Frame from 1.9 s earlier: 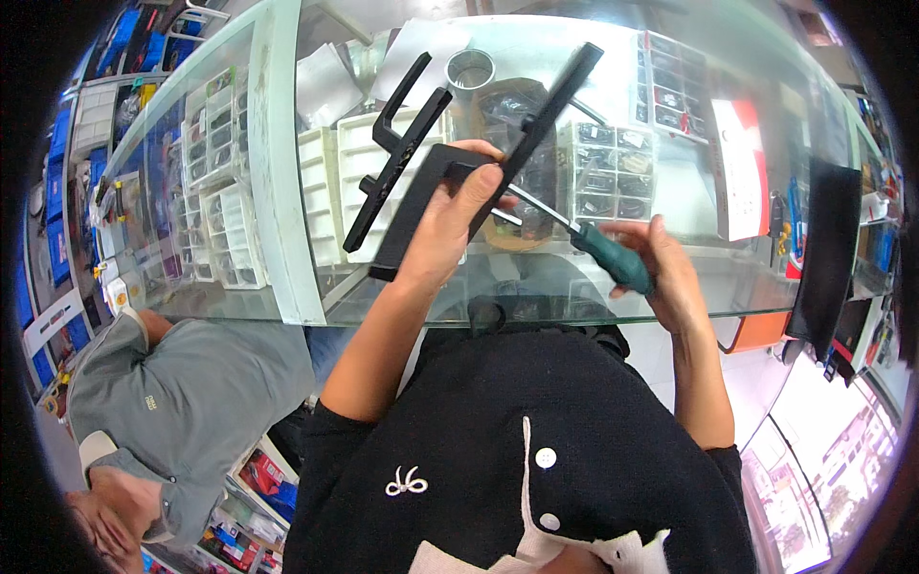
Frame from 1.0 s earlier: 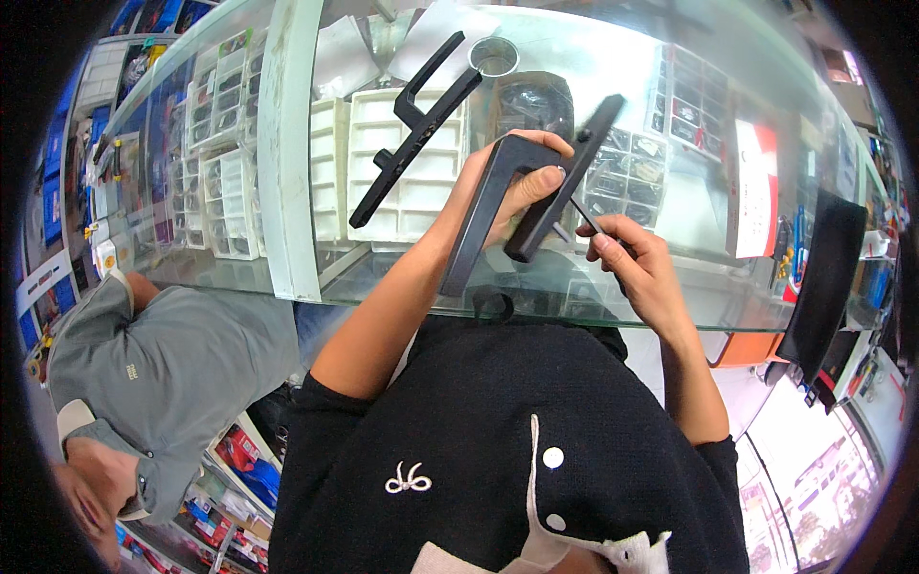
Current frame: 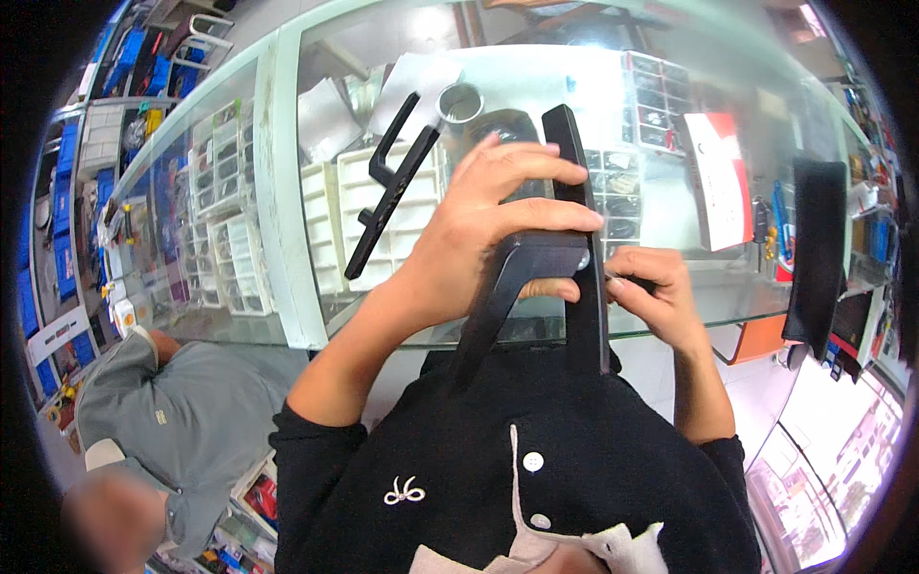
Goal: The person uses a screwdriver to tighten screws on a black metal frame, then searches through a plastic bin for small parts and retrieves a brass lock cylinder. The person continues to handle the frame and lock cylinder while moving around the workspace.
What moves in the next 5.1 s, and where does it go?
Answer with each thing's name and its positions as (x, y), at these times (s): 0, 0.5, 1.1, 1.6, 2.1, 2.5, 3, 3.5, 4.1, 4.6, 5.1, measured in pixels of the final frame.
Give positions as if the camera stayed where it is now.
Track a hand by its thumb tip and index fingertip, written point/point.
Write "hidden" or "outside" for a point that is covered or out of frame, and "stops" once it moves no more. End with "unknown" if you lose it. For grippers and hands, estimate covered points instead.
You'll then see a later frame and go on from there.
black door handle plate with metal posts: (574, 255) (605, 275) (556, 243) (553, 242) (549, 246) (541, 246) (539, 237) (545, 242) stops
green-handled screwdriver: (617, 278) (657, 315) (621, 279) (610, 268) (610, 267) (611, 260) (623, 244) (625, 249) (634, 237) stops
left hand: (569, 299)/(585, 222) (581, 285)/(629, 216) (537, 236)/(534, 234) (528, 205)/(548, 237) (544, 180)/(577, 215) (533, 150)/(565, 220) (524, 153)/(554, 210) (528, 160)/(557, 218) (525, 159)/(557, 209) (527, 163)/(565, 218) (523, 163)/(560, 216)
right hand: (608, 286)/(601, 281) (644, 298)/(630, 328) (618, 278)/(611, 306) (617, 272)/(613, 290) (617, 268)/(617, 287) (610, 267)/(612, 274) (620, 250)/(628, 234) (592, 251)/(612, 235) (589, 238)/(599, 226) (589, 242)/(598, 224) (584, 243)/(590, 225)

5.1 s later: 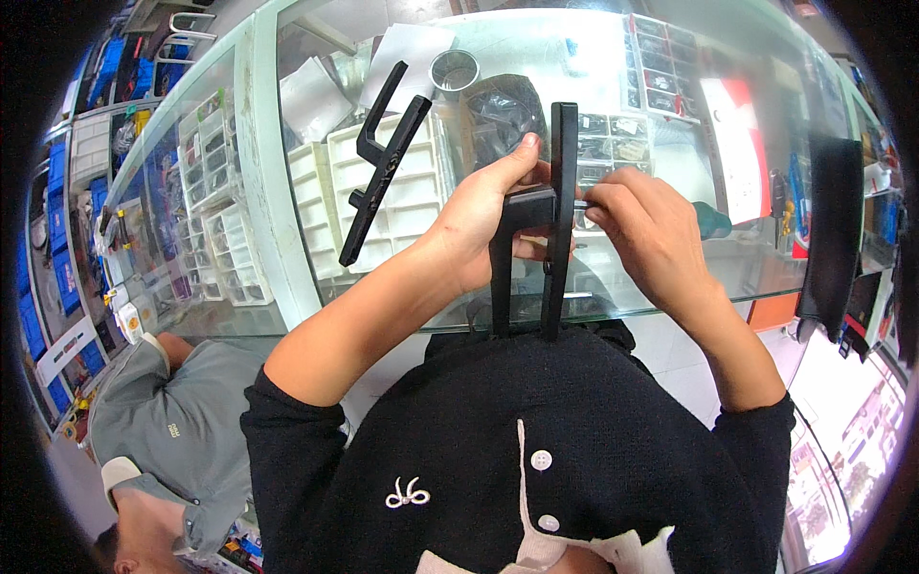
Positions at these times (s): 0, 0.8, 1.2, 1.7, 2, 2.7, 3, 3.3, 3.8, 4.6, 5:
black door handle plate with metal posts: (554, 211) (552, 218) (550, 225) (544, 224) (543, 227) (542, 228) (539, 230) (541, 230) (538, 201) (472, 223) (502, 196)
green-handled screwdriver: (653, 212) (651, 215) (650, 225) (651, 213) (652, 225) (648, 218) (640, 230) (631, 241) (634, 225) (615, 270) (768, 246)
left hand: (524, 131)/(568, 189) (563, 163)/(569, 188) (576, 193)/(566, 189) (565, 180)/(563, 193) (561, 180)/(558, 197) (560, 183)/(558, 200) (565, 190)/(552, 198) (581, 201)/(556, 184) (566, 226)/(557, 184) (516, 259)/(495, 222) (551, 170)/(526, 136)
right hand: (595, 218)/(602, 199) (591, 220)/(597, 208) (585, 240)/(593, 205) (594, 225)/(589, 209) (588, 230)/(592, 211) (580, 226)/(588, 213) (572, 231)/(583, 218) (573, 234)/(583, 225) (595, 231)/(601, 194) (654, 329)/(673, 262) (765, 287)/(781, 233)

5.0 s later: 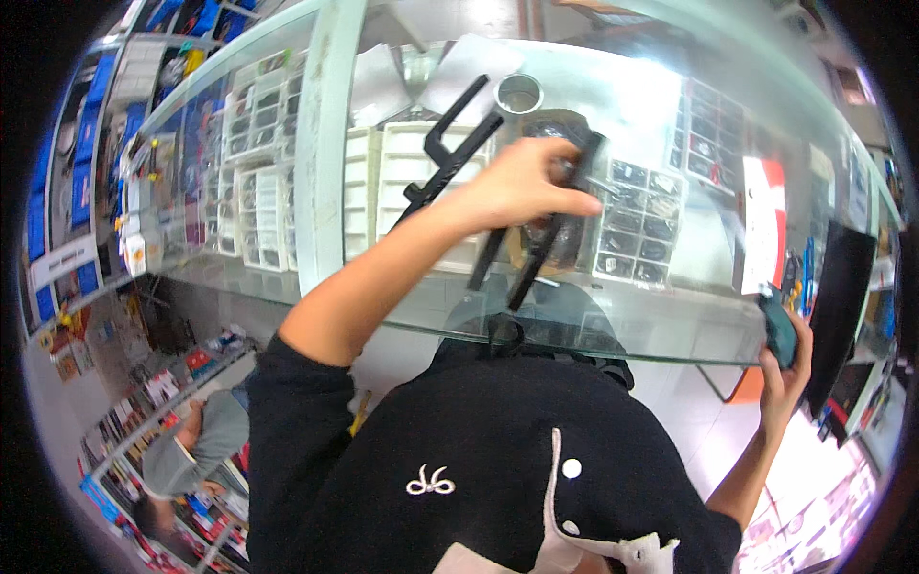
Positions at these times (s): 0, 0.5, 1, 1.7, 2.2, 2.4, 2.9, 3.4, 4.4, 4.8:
black door handle plate with metal posts: (550, 222) (585, 222) (603, 207) stops
black door handle plate with thumb turn: (452, 162) (452, 162) (439, 145) (512, 120) (567, 99) (572, 127) (542, 148) (527, 184) (599, 256) (618, 238)
green-handled screwdriver: (773, 316) (769, 320) (603, 279) (617, 240) (644, 255) (619, 268) (608, 269) (608, 269) (601, 343) (623, 330)
left hand: (603, 210)/(583, 173) (600, 189)/(574, 158) (449, 150)/(449, 151) (519, 166)/(488, 151) (517, 106)/(488, 50) (565, 97)/(558, 110) (536, 141)/(534, 145) (520, 184)/(523, 172) (604, 276)/(597, 254) (626, 256)/(616, 235)
right hand: (763, 352)/(786, 307) (759, 360)/(773, 309) (629, 350)/(657, 289) (652, 316)/(670, 258) (657, 337)/(668, 270) (661, 336)/(644, 274) (619, 330)/(630, 273) (692, 277)/(630, 272) (605, 314)/(580, 325) (618, 289)/(607, 290)

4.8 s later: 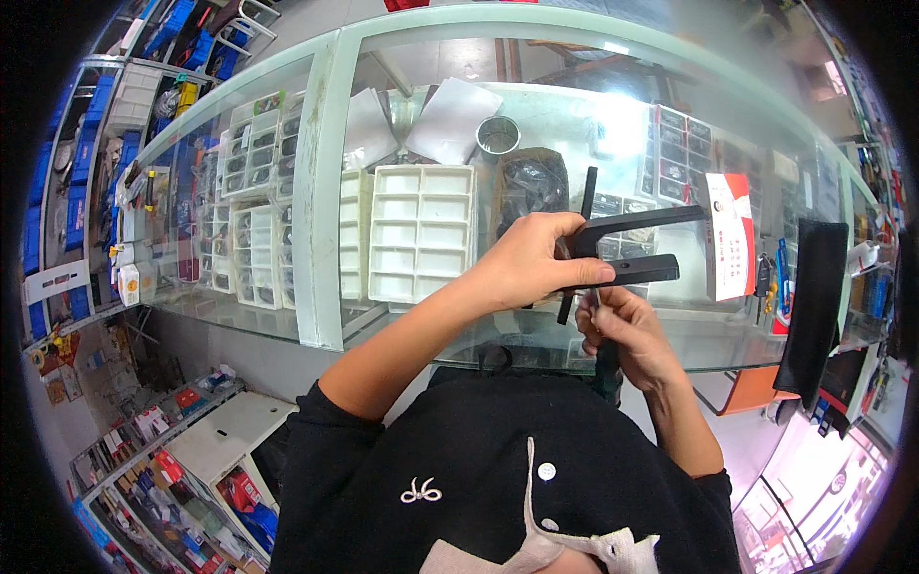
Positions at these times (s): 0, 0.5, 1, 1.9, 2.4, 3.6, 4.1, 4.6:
black door handle plate with thumb turn: (592, 261) (594, 241) (579, 239) (572, 237) (558, 232) (555, 242) (561, 261) (560, 261)
green-handled screwdriver: (603, 344) (611, 315) (614, 314) (606, 309) (599, 278) hidden (623, 285) (628, 287)
left hand: (600, 276)/(590, 258) (597, 253)/(585, 234) (587, 245)/(574, 233) (582, 237)/(571, 228) (560, 230)/(551, 223) (547, 227)/(554, 212) (541, 236)/(547, 207) (528, 230)/(571, 205)
right hand: (595, 307)/(585, 309) (592, 277)/(586, 263) (581, 270)/(578, 259) (577, 265)/(573, 268) (567, 254)/(569, 256) (569, 244)/(566, 231) (589, 227)/(576, 237) (596, 223)/(573, 228)

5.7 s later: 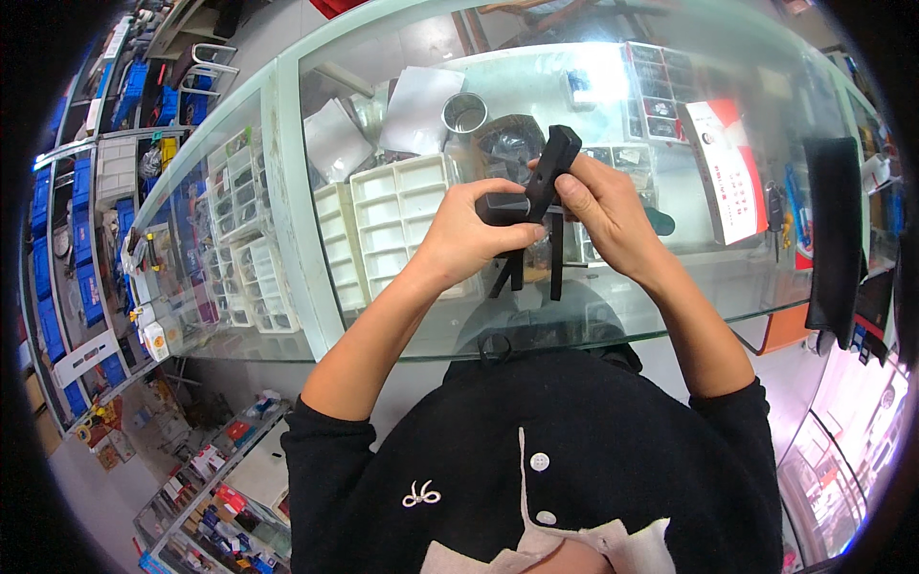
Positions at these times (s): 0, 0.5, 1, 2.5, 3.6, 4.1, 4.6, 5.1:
black door handle plate with thumb turn: (531, 204) (520, 222) (464, 219) (466, 235) (368, 208) (368, 240) (382, 259) (407, 239)
green-handled screwdriver: (646, 217) (605, 220) (587, 240) (634, 233) (517, 276) (520, 338) (507, 277) (513, 269)
left hand: (541, 232)/(531, 209) (532, 235)/(528, 206) (476, 234)/(468, 181) (478, 248)/(492, 209) (361, 185)/(370, 210) (359, 186)/(374, 190) (378, 228)/(402, 232) (405, 204)/(432, 217)
right hand: (556, 182)/(556, 186) (637, 234)/(639, 194) (634, 272)/(640, 224) (664, 269)/(669, 217) (544, 311)/(563, 262) (543, 367)/(562, 330) (551, 330)/(570, 272) (570, 326)/(594, 276)

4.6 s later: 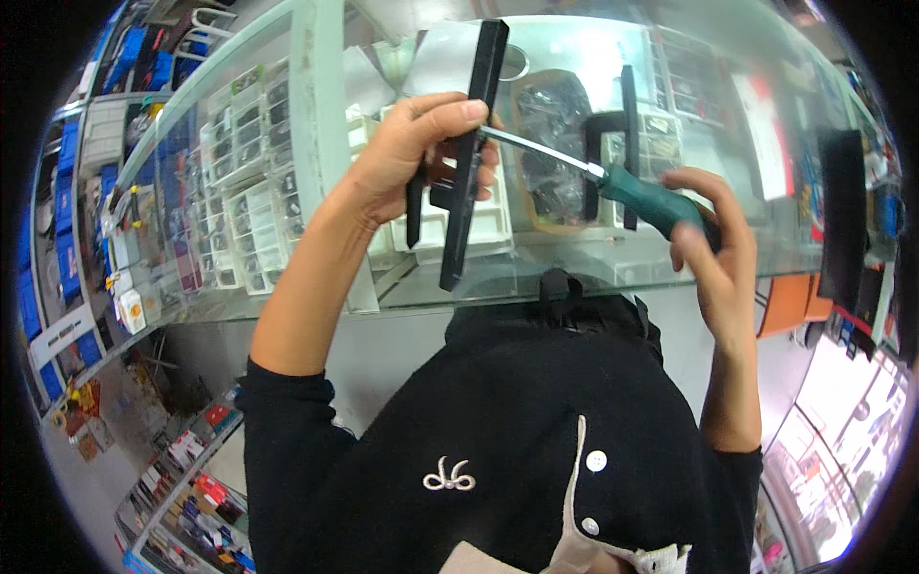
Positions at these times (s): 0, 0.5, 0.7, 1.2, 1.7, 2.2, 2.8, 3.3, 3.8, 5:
black door handle plate with thumb turn: (468, 151) (494, 137) (480, 143) (489, 116) (508, 109) (470, 116) (501, 112) (504, 121) (523, 126) (572, 128)
green-handled screwdriver: (615, 182) (631, 168) (613, 177) (604, 179) (663, 181) (656, 174) (712, 202) (673, 205) (725, 210) (707, 221)
left hand: (480, 106)/(491, 128) (506, 93)/(514, 125) (492, 102)/(501, 130) (525, 127)/(509, 104) (535, 132)/(544, 89) (489, 139)/(494, 99) (513, 137)/(514, 88) (517, 147)/(515, 96) (536, 148)/(529, 105) (601, 159)/(586, 122)
right hand: (668, 234)/(675, 182) (698, 223)/(705, 182) (672, 234)/(685, 197) (662, 164)/(628, 189) (705, 240)/(729, 193) (692, 234)/(717, 156) (731, 281)/(747, 218) (723, 255)/(712, 199) (751, 261)/(756, 198) (747, 284)/(753, 229)

